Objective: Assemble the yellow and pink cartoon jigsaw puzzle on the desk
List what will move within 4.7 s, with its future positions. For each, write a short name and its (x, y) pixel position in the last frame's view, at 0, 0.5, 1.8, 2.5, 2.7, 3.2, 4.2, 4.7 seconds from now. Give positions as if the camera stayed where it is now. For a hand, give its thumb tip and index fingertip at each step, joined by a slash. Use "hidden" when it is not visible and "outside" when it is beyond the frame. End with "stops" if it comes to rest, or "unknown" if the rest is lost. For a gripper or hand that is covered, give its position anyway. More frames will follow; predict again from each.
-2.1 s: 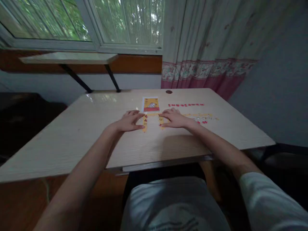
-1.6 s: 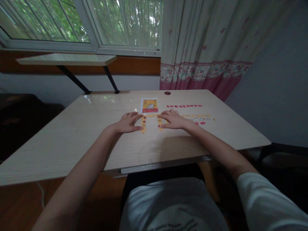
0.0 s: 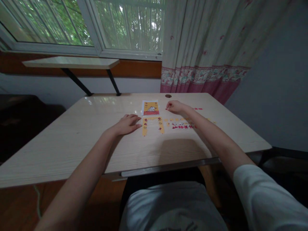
red jigsaw piece: (167, 109) (167, 110) (154, 123) (154, 122) (154, 122) (143, 137) stops
left hand: (141, 125)/(140, 120) (141, 125)/(141, 120) (152, 123)/(151, 125) (154, 123)/(152, 125) (149, 123)/(149, 125) (138, 134)/(140, 132) (139, 139)/(141, 139) (140, 139)/(142, 139)
right hand: (170, 110)/(167, 109) (170, 111)/(168, 112) (155, 123)/(156, 123) (157, 123)/(157, 123) (157, 122)/(157, 122) (147, 137)/(147, 138) stops

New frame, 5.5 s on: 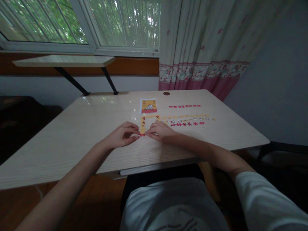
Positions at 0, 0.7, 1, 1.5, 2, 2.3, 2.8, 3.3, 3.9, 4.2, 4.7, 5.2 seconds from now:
red jigsaw piece: (182, 107) (184, 106) (184, 108) (187, 109) (187, 109) (185, 110) (182, 109) (180, 110) (177, 112) (166, 123) (160, 132) (162, 133)
left hand: (138, 137)/(140, 136) (135, 132)/(135, 133) (134, 131)/(135, 133) (134, 131)/(134, 133) (135, 132)/(134, 133) (134, 132)/(134, 133) (135, 132)/(134, 133) (135, 132)/(134, 133) (135, 132)/(134, 134) (138, 131)/(139, 132) (151, 131)/(152, 132) (155, 137)/(159, 134)
right hand: (148, 135)/(144, 135) (185, 106)/(184, 106) (184, 108)/(184, 108) (188, 110)/(189, 109) (189, 111)/(189, 110) (187, 111)/(187, 109) (182, 111)/(184, 110) (180, 112)/(183, 112) (177, 113)/(179, 112) (167, 125)/(168, 123) (161, 132)/(161, 132) (164, 130)/(162, 131)

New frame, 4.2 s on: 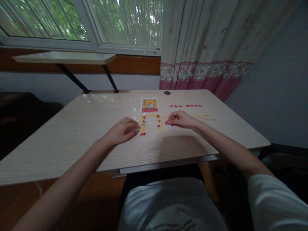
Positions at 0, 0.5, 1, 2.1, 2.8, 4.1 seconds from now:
red jigsaw piece: (167, 123) (160, 131) stops
left hand: (138, 130)/(139, 131) (151, 130)/(153, 131) (155, 136)/(159, 133) (156, 136)/(160, 135) (142, 130)/(146, 123) (143, 128)/(146, 120)
right hand: (167, 124)/(169, 123) (162, 132)/(161, 131) (165, 129)/(162, 130) (164, 130)/(162, 131) (164, 134)/(160, 134) (163, 125)/(159, 122)

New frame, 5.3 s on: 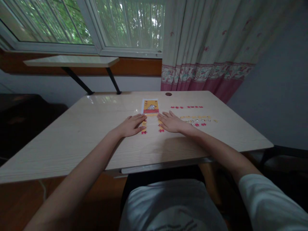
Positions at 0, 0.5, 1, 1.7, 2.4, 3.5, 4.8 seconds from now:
red jigsaw piece: (172, 107) (172, 107) (172, 107) (172, 107) (172, 107) hidden (162, 137)
right hand: (159, 125)/(157, 117) (160, 125)/(157, 117) (160, 123)/(158, 116) (168, 115)/(166, 109) (203, 109)/(201, 106) unknown

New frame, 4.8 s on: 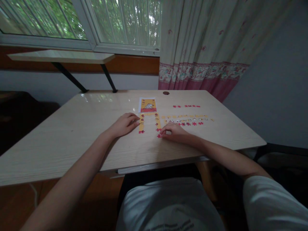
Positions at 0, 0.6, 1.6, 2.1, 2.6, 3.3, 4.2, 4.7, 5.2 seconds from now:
red jigsaw piece: (190, 106) (190, 106) (190, 106) (190, 106) (190, 106) (190, 106) (157, 121) (152, 128) (138, 137)
left hand: (139, 123)/(140, 121) (139, 123)/(139, 121) (139, 123)/(140, 121) (139, 123)/(140, 121) (139, 123)/(140, 121) (140, 123)/(141, 122) (150, 125)/(153, 121) (155, 130)/(155, 129) (138, 139)/(138, 137)
right hand: (161, 136)/(160, 136) (162, 137)/(162, 137) (162, 135)/(162, 136) (171, 117)/(169, 117) (190, 106)/(189, 106) (190, 107)/(189, 107) (157, 122)/(159, 117) (153, 130)/(155, 125) (161, 137)/(162, 137)

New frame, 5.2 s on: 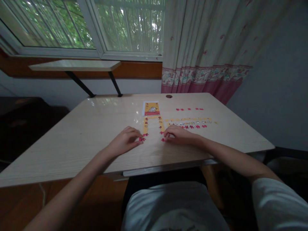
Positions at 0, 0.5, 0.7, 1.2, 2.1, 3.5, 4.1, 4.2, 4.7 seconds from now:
left hand: (143, 141)/(143, 139) (143, 142)/(142, 140) (144, 141)/(143, 141) (144, 141)/(145, 141) (145, 142)/(146, 141) (139, 121)/(139, 122) (137, 124)/(137, 126) stops
right hand: (165, 139)/(165, 139) (165, 141)/(165, 140) (165, 141)/(165, 140) (165, 140)/(165, 140) (165, 141)/(166, 140) (183, 111)/(181, 109) (185, 113)/(183, 113) stops

